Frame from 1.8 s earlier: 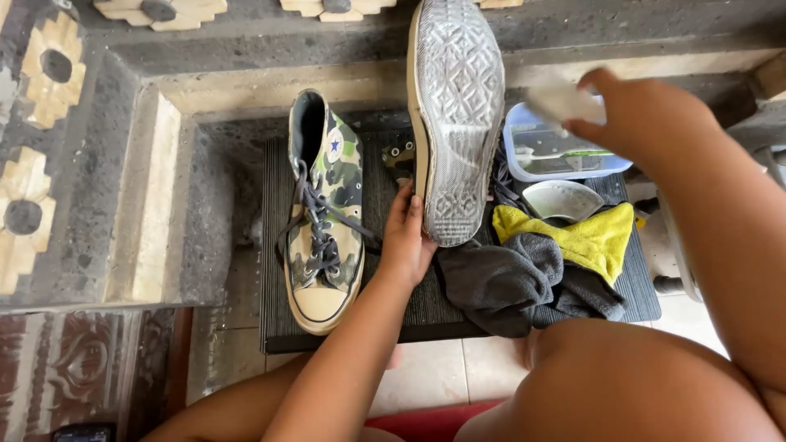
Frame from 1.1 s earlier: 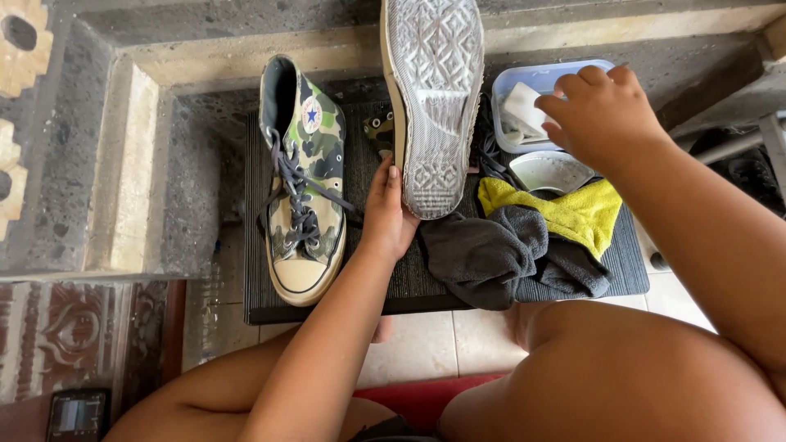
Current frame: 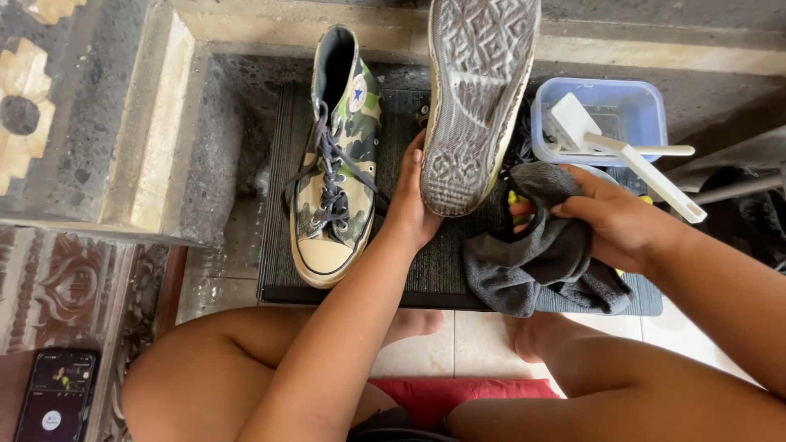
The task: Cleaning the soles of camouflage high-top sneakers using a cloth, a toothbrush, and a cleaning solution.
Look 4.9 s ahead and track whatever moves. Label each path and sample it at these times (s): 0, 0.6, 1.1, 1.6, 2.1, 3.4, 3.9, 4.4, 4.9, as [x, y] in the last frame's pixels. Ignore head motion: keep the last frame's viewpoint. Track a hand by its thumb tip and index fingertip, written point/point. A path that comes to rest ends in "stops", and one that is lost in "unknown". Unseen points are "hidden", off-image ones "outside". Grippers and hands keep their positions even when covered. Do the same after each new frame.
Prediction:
camouflage high-top sneaker with soapy brown sole: [476, 92] [486, 80] [488, 81] [486, 85] [493, 88] [486, 82] [490, 82] [494, 81] [500, 84]
dark grey cloth with yellow underside: [528, 246] [510, 243] [514, 253] [509, 260] [519, 266] [538, 260] [547, 256] [534, 237] [517, 249]
left hand: [416, 151]/[429, 132] [427, 148]/[434, 134] [432, 153]/[433, 141] [437, 157]/[435, 148] [442, 155]/[439, 146] [435, 153]/[429, 148] [442, 161]/[427, 154] [483, 163]/[446, 144] [456, 149]/[436, 140]
right hand: [555, 211]/[525, 186] [528, 185]/[529, 188] [534, 224]/[539, 204] [529, 232]/[538, 224] [538, 204]/[569, 163] [490, 244]/[507, 190] [496, 251]/[510, 196] [500, 222]/[525, 181] [534, 224]/[547, 175]

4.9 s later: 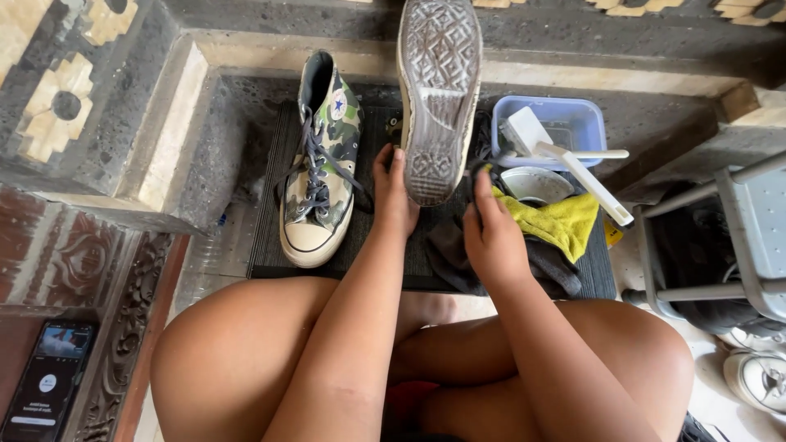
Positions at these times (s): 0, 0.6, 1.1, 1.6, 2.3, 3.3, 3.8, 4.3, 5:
right hand: [474, 211]/[483, 169] [444, 227]/[436, 187] [441, 225]/[430, 190] [439, 222]/[425, 185] [443, 219]/[434, 179] [441, 222]/[420, 191] [450, 221]/[428, 187] [452, 220]/[439, 184] [476, 213]/[499, 173]

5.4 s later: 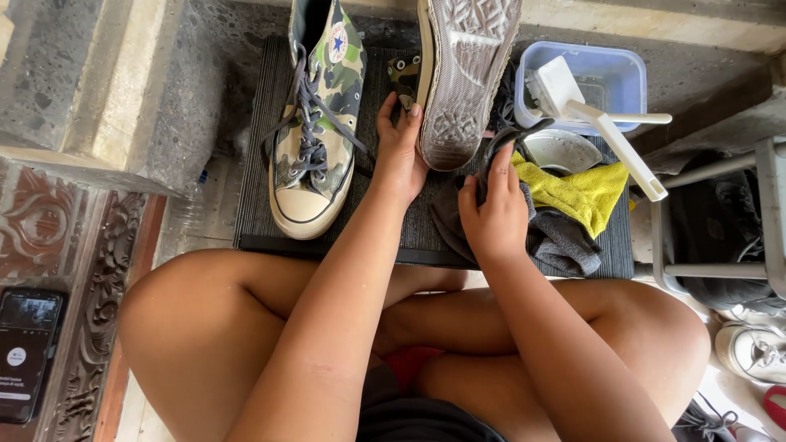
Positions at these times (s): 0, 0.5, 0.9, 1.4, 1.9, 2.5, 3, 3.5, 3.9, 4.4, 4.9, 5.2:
dark grey cloth with yellow underside: [473, 196] [473, 191] [472, 185] [470, 183] [473, 185] [471, 178] [468, 180] stops
right hand: [475, 181]/[512, 142] [455, 188]/[449, 145] [446, 190]/[428, 151] [436, 189]/[421, 142] [442, 188]/[448, 138] [462, 183]/[470, 140] [458, 178]/[471, 138] [457, 175]/[470, 128] [455, 176]/[470, 122] [446, 176]/[457, 120] [436, 178]/[438, 121] [435, 182]/[438, 126]

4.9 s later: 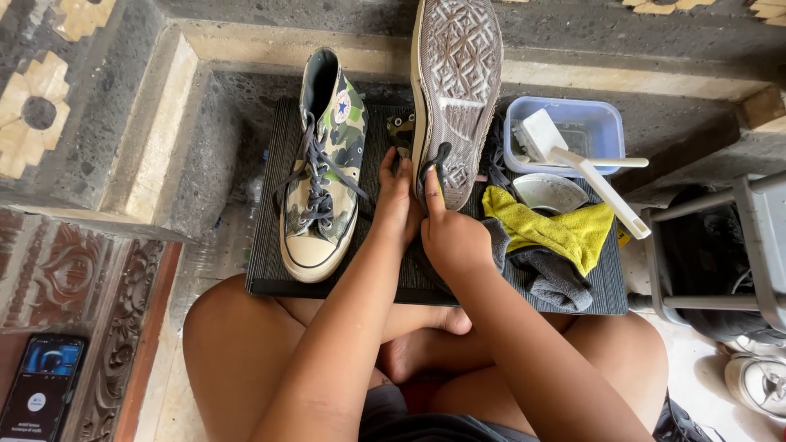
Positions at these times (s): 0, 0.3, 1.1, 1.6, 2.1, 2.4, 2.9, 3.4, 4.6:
dark grey cloth with yellow underside: [457, 221] [459, 220] [458, 246] [460, 234] [472, 231] [469, 232] [491, 230] [508, 222] [463, 157]
left hand: [407, 160]/[394, 152] [408, 160]/[395, 151] [409, 159]/[395, 150] [414, 157]/[400, 150] [434, 221]/[410, 169] [448, 213]/[394, 164] [450, 215]/[398, 165] [450, 215]/[402, 169] [444, 214]/[402, 164]
right hand: [435, 220]/[435, 169] [435, 224]/[435, 174] [474, 216]/[482, 177] [462, 217]/[476, 169] [465, 211]/[495, 175] [455, 208]/[485, 176] [509, 198]/[521, 167] [492, 211]/[492, 187] [416, 152]/[439, 135]

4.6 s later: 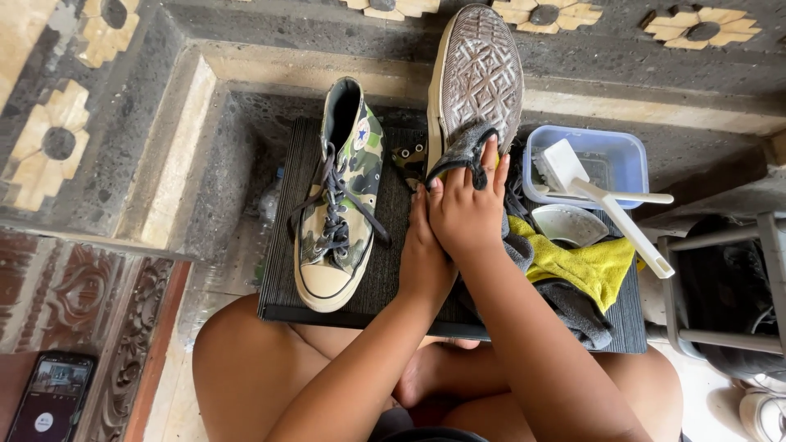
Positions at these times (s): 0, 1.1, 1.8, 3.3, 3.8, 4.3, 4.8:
camouflage high-top sneaker with soapy brown sole: [474, 113] [472, 122] stops
dark grey cloth with yellow underside: [481, 184] [474, 244] [470, 223] [498, 247] [484, 228] [467, 214] [464, 214]
left hand: [460, 240]/[420, 190] [444, 236]/[444, 197] [450, 236]/[410, 189] [452, 243]/[408, 185] [462, 239]/[409, 187] stops
right hand: [434, 178]/[457, 161] [447, 268]/[438, 214] [432, 254]/[453, 192] [531, 211]/[498, 201] [475, 210]/[464, 228] [444, 217]/[476, 196] [446, 205]/[454, 202]

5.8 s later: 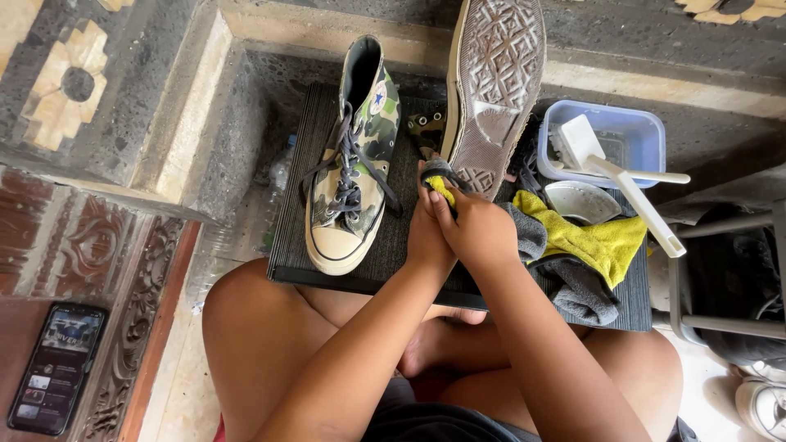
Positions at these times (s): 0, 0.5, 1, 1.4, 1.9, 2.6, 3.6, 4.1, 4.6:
dark grey cloth with yellow underside: [473, 203] [499, 204] [493, 195] [493, 206] [479, 218] [481, 212] [490, 210] [508, 213] [492, 221]
left hand: [463, 213]/[423, 168] [479, 210]/[424, 153] [473, 213]/[425, 154] [472, 214]/[422, 157] [449, 201]/[420, 156] [454, 207]/[423, 160] [464, 218]/[455, 164] [468, 214]/[462, 167] [457, 228]/[459, 186]
right hand: [435, 196]/[448, 188] [497, 209]/[488, 195] [478, 196]/[485, 184] [479, 202]/[481, 203] [452, 222]/[464, 229] [452, 219]/[461, 208] [474, 200]/[468, 212] [484, 200]/[484, 193] [478, 215]/[473, 222]

